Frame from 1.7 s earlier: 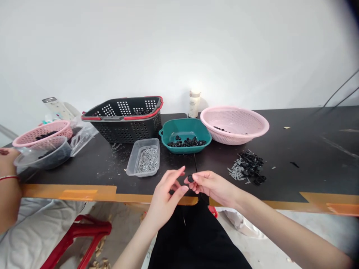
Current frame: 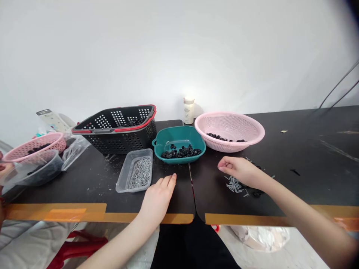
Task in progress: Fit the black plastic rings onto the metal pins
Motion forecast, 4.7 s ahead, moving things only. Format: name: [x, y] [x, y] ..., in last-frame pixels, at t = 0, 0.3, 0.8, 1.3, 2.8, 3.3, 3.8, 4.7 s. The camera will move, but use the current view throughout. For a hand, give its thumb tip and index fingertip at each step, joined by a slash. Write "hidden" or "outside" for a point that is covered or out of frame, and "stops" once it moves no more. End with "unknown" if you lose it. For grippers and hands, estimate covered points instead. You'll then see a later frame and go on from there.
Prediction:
black plastic ring: hidden hidden hidden [182, 181] [181, 192] [181, 188] [176, 186] [179, 188]
metal pin: hidden hidden hidden [188, 180] [184, 191] [184, 188] [179, 186] [182, 188]
left hand: [170, 182]/[174, 173] [178, 149]/[181, 146] [185, 144]/[184, 145] [179, 178]/[186, 178] [180, 190]/[179, 190] [180, 187]/[180, 186] [174, 183]/[176, 184] [177, 184]/[181, 187]
right hand: [221, 167]/[222, 170] [207, 164]/[206, 164] [208, 167]/[206, 166] [192, 183]/[192, 181] [185, 195]/[182, 196] [201, 191]/[196, 175] [241, 175]/[235, 171] [236, 172]/[233, 172]

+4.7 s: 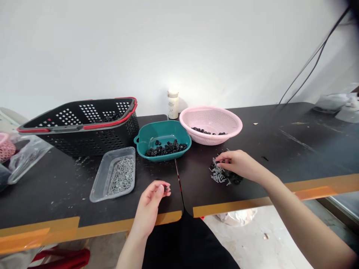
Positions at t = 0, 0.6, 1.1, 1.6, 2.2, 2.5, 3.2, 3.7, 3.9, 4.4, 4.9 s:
black plastic ring: [166, 188] [159, 188] [155, 187] [161, 186] [161, 185] [162, 187] [157, 191] [162, 196] stops
metal pin: [168, 188] [160, 185] [158, 184] [164, 184] [163, 183] [164, 184] hidden hidden hidden hidden hidden
black plastic piece: hidden [161, 182] [163, 182] [183, 174] [201, 166] [170, 181] [160, 192] [165, 195] stops
left hand: [163, 184]/[168, 186] [155, 188]/[158, 186] [155, 186]/[156, 184] [161, 187]/[161, 184] [162, 186]/[161, 182] [162, 188]/[162, 183] [157, 193]/[155, 192] [160, 198]/[160, 196] [161, 199]/[160, 197] [162, 200]/[161, 198] [164, 197]/[160, 197]
right hand: [219, 164]/[217, 164] [162, 188]/[160, 180] [162, 188]/[160, 182] [214, 160]/[211, 160] [200, 168]/[200, 167] [171, 187]/[176, 180] [162, 204]/[159, 188] [166, 206]/[164, 191] [168, 208]/[165, 192] [167, 208]/[166, 194] [165, 206]/[163, 194]

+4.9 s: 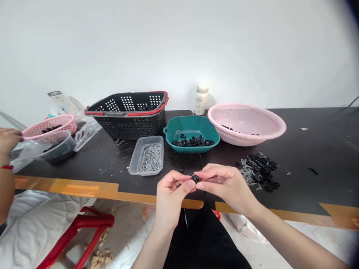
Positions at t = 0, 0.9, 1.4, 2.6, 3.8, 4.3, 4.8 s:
black plastic ring: [194, 179] [193, 184] [199, 195] [194, 201] [201, 217] [197, 211] [197, 203]
black plastic piece: [196, 179] [196, 185] [200, 195] [201, 201] [207, 221] [202, 214] [202, 204]
left hand: [195, 179]/[189, 180] [201, 191]/[205, 171] [204, 195]/[203, 185] [208, 210]/[199, 186] [210, 235]/[197, 209] [197, 209]/[198, 202] [201, 205]/[198, 197]
right hand: [196, 187]/[195, 177] [199, 182]/[189, 184] [199, 196]/[200, 194] [208, 207]/[203, 197] [218, 227]/[225, 239] [213, 223]/[218, 236] [204, 209]/[202, 204]

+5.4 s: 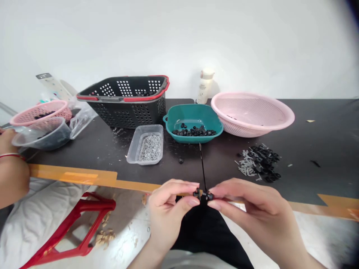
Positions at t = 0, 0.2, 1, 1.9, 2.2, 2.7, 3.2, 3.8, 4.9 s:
black plastic ring: [197, 193] [201, 196] [199, 206] [198, 203] [195, 202] [189, 199] [197, 225] outside outside
black plastic piece: [208, 197] [207, 199] [204, 207] [204, 205] [200, 204] [195, 202] [203, 227] outside outside
left hand: [202, 196]/[198, 190] [203, 199]/[201, 191] [201, 218]/[197, 205] [198, 213]/[193, 201] [195, 212]/[191, 201] [185, 202]/[193, 193] [211, 210]/[215, 218] outside/[224, 236] outside/[222, 263]
right hand: [209, 201]/[210, 198] [208, 203]/[210, 199] [204, 218]/[208, 202] [203, 211]/[202, 208] [197, 209]/[199, 211] [192, 209]/[198, 208] [200, 205]/[203, 205] outside outside

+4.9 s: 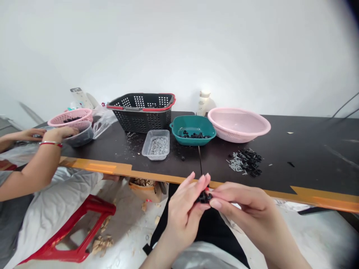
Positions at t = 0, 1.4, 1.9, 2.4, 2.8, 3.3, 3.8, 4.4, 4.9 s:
black plastic ring: [203, 197] [200, 185] [199, 183] [200, 181] [201, 181] [200, 180] [196, 179] [196, 180] [199, 181]
black plastic piece: [208, 197] [202, 184] [203, 181] [203, 179] [204, 179] [203, 179] [199, 180] [200, 180] [202, 181]
left hand: [206, 204]/[203, 176] [198, 190]/[199, 182] [201, 188]/[198, 179] [202, 187]/[199, 176] [203, 187]/[201, 176] [203, 187]/[199, 176] [198, 185]/[195, 175] [198, 186]/[194, 177] [204, 188]/[199, 178]
right hand: [208, 199]/[209, 206] [199, 188]/[200, 184] [201, 182]/[202, 182] [203, 182]/[204, 181] [203, 181]/[205, 184] [202, 184]/[204, 179] [199, 185]/[201, 184] [198, 182]/[202, 184] [199, 184]/[205, 184]

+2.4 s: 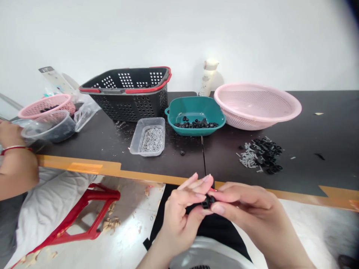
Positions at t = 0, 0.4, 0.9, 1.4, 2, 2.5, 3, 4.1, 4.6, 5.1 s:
black plastic ring: [206, 203] [206, 202] [205, 202] [199, 203] [200, 204] [203, 209] [200, 199] [200, 204] [200, 205] [205, 204]
black plastic piece: [210, 200] [211, 200] [210, 200] [204, 204] [206, 204] [209, 209] [205, 199] [205, 203] [204, 205] [208, 204]
left hand: [208, 209]/[205, 199] [208, 209]/[207, 199] [209, 210]/[205, 199] [202, 210]/[198, 201] [202, 212]/[196, 200] [211, 219]/[205, 206] [208, 212]/[197, 198] [214, 218]/[199, 203] [209, 211]/[201, 203] [214, 210]/[208, 204]
right hand: [210, 206]/[212, 205] [210, 203]/[213, 209] [209, 206]/[212, 205] [204, 209]/[207, 215] [202, 206]/[209, 216] [205, 215]/[215, 217] [209, 200]/[212, 202] [209, 207]/[213, 210] [207, 205]/[201, 199] [213, 210]/[212, 206]

